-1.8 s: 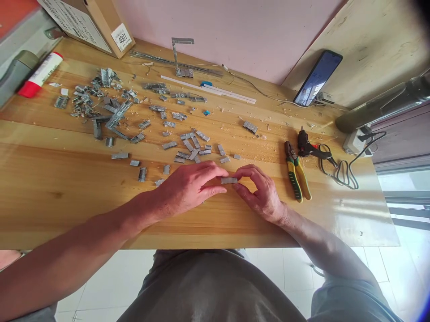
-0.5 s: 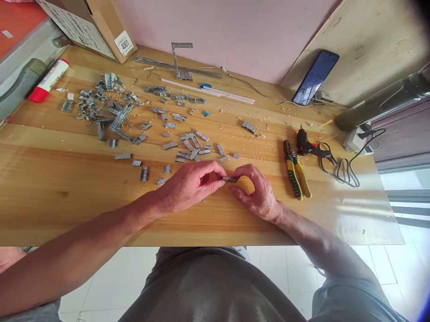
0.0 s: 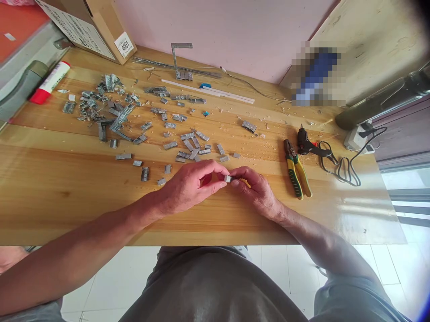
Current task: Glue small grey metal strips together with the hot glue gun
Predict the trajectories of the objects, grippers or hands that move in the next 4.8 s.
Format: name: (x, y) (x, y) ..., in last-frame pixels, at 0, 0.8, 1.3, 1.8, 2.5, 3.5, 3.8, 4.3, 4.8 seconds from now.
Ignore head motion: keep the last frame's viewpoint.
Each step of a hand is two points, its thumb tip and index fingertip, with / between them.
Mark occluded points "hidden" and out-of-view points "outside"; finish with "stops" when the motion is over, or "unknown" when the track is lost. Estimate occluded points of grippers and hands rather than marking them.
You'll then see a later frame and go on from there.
grey metal strip: (229, 179) (230, 179) (231, 180) (231, 181) (229, 180) (229, 176) (223, 159) (199, 136) (215, 149)
left hand: (224, 181)/(226, 178) (226, 180)/(226, 177) (225, 181)/(226, 177) (225, 180)/(231, 177) (225, 180)/(230, 174) (227, 180)/(223, 175) (218, 165)/(210, 161) (199, 141)/(192, 136) (211, 154)/(207, 146)
right hand: (232, 182)/(227, 178) (231, 185)/(230, 177) (230, 186)/(230, 179) (229, 188)/(229, 180) (229, 186)/(227, 177) (231, 180)/(229, 175) (239, 174)/(232, 172) (327, 130)/(317, 135) (326, 153)/(323, 146)

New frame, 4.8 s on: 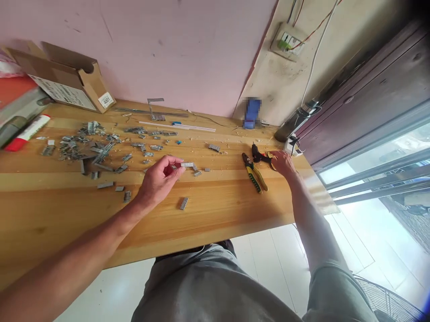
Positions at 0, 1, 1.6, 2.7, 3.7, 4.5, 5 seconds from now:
grey metal strip: (187, 165) (178, 147) (175, 146) (185, 151) (185, 148) (183, 151) (185, 152)
black hot glue gun: (259, 156) (225, 162) (225, 165) (222, 162) (218, 168) stops
left hand: (185, 169)/(181, 164) (174, 149)/(175, 147) (174, 149)/(179, 148) (179, 148)/(182, 146) (181, 148)/(178, 154) (179, 149)/(177, 152) (183, 156)/(188, 149)
right hand: (271, 158)/(269, 154) (229, 163)/(225, 159) (229, 168)/(223, 159) (225, 165)/(221, 159) (222, 170)/(216, 164) stops

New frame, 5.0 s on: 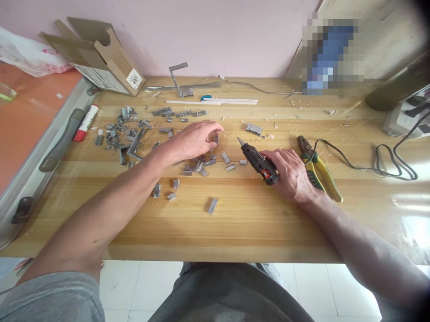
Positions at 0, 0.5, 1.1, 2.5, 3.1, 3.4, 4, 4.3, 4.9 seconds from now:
black hot glue gun: (259, 163) (249, 163) (244, 161) (238, 159) (238, 160) (239, 155) (236, 156) (239, 155) (236, 157)
left hand: (214, 144)/(221, 135) (215, 143)/(217, 142) (215, 143)/(218, 143) stops
right hand: (265, 166)/(258, 157) (260, 169)/(252, 157) (258, 166)/(245, 155) (254, 164)/(240, 156) (254, 165)/(239, 156) (252, 161)/(239, 150) (248, 162)/(237, 153) stops

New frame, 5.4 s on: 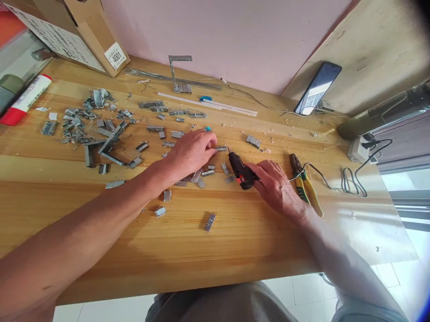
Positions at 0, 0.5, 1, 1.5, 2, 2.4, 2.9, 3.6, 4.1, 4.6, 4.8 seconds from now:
grey metal strip: (221, 148) (221, 149) (221, 147) (221, 146) (221, 148) (221, 140) (228, 140) (213, 140) stops
black hot glue gun: (241, 170) (235, 172) (234, 166) (247, 158) (253, 156) (246, 164) (244, 168) (258, 155) (252, 157) stops
left hand: (212, 151)/(213, 150) (212, 150)/(213, 152) (212, 150)/(213, 152) (211, 143)/(211, 151) (213, 147)/(214, 145) (216, 142)/(216, 144) (227, 143)/(223, 146) (209, 143)/(212, 142) (209, 143)/(212, 145) (209, 138)/(210, 140) (209, 141)/(211, 145)
right hand: (254, 178)/(242, 166) (249, 178)/(238, 167) (246, 176)/(236, 164) (254, 171)/(247, 157) (258, 170)/(254, 153) (254, 176)/(249, 159) (254, 177)/(247, 160) (262, 168)/(260, 152) (259, 170)/(255, 155) stops

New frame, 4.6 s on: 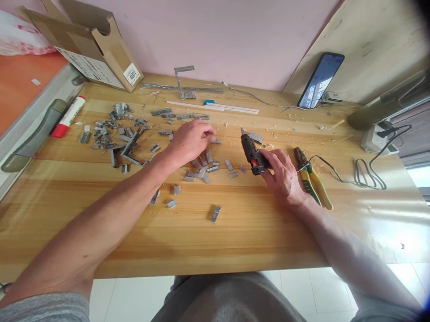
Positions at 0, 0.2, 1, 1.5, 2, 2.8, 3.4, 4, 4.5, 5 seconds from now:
black hot glue gun: (253, 154) (252, 154) (251, 156) (251, 157) (277, 139) (374, 132) (300, 148) (301, 150) (327, 139) (298, 161)
left hand: (213, 138)/(215, 139) (213, 140)/(216, 144) (213, 139)/(214, 141) (213, 141)/(215, 140) (213, 129)/(214, 130) (177, 181)/(181, 183) (172, 182)/(177, 184) (174, 184)/(180, 184) (172, 182)/(177, 182) (168, 172)/(170, 173)
right hand: (259, 166)/(255, 150) (258, 166)/(254, 151) (257, 168)/(253, 153) (257, 168)/(252, 153) (282, 156)/(271, 153) (366, 137)/(358, 146) (301, 158)/(304, 166) (303, 159)/(305, 167) (323, 153)/(319, 156) (284, 181)/(288, 159)

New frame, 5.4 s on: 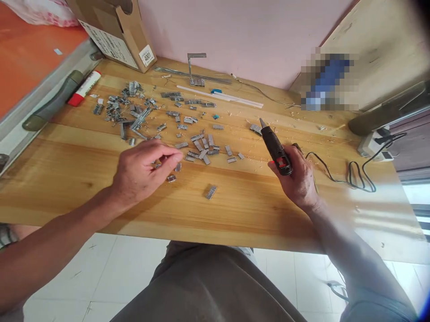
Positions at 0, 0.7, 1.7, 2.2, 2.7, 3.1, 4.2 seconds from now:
black hot glue gun: (275, 149) (261, 157) (261, 159) (262, 159) (261, 160) (260, 161) (257, 160)
grey metal strip: (211, 191) (210, 185) (222, 134) stops
grey metal strip: (198, 137) (198, 137) (198, 137) (198, 137) (198, 137) (198, 137) (213, 190)
left hand: (180, 154)/(180, 160) (205, 186)/(204, 189) (215, 135)/(217, 135) (200, 124)/(201, 129) (191, 138)/(192, 141) (187, 133)/(191, 137) (209, 193)/(211, 194)
right hand: (268, 162)/(271, 151) (262, 170)/(262, 155) (266, 168)/(261, 156) (266, 168)/(263, 155) (264, 168)/(261, 156) (264, 171)/(260, 157) (261, 171)/(257, 157)

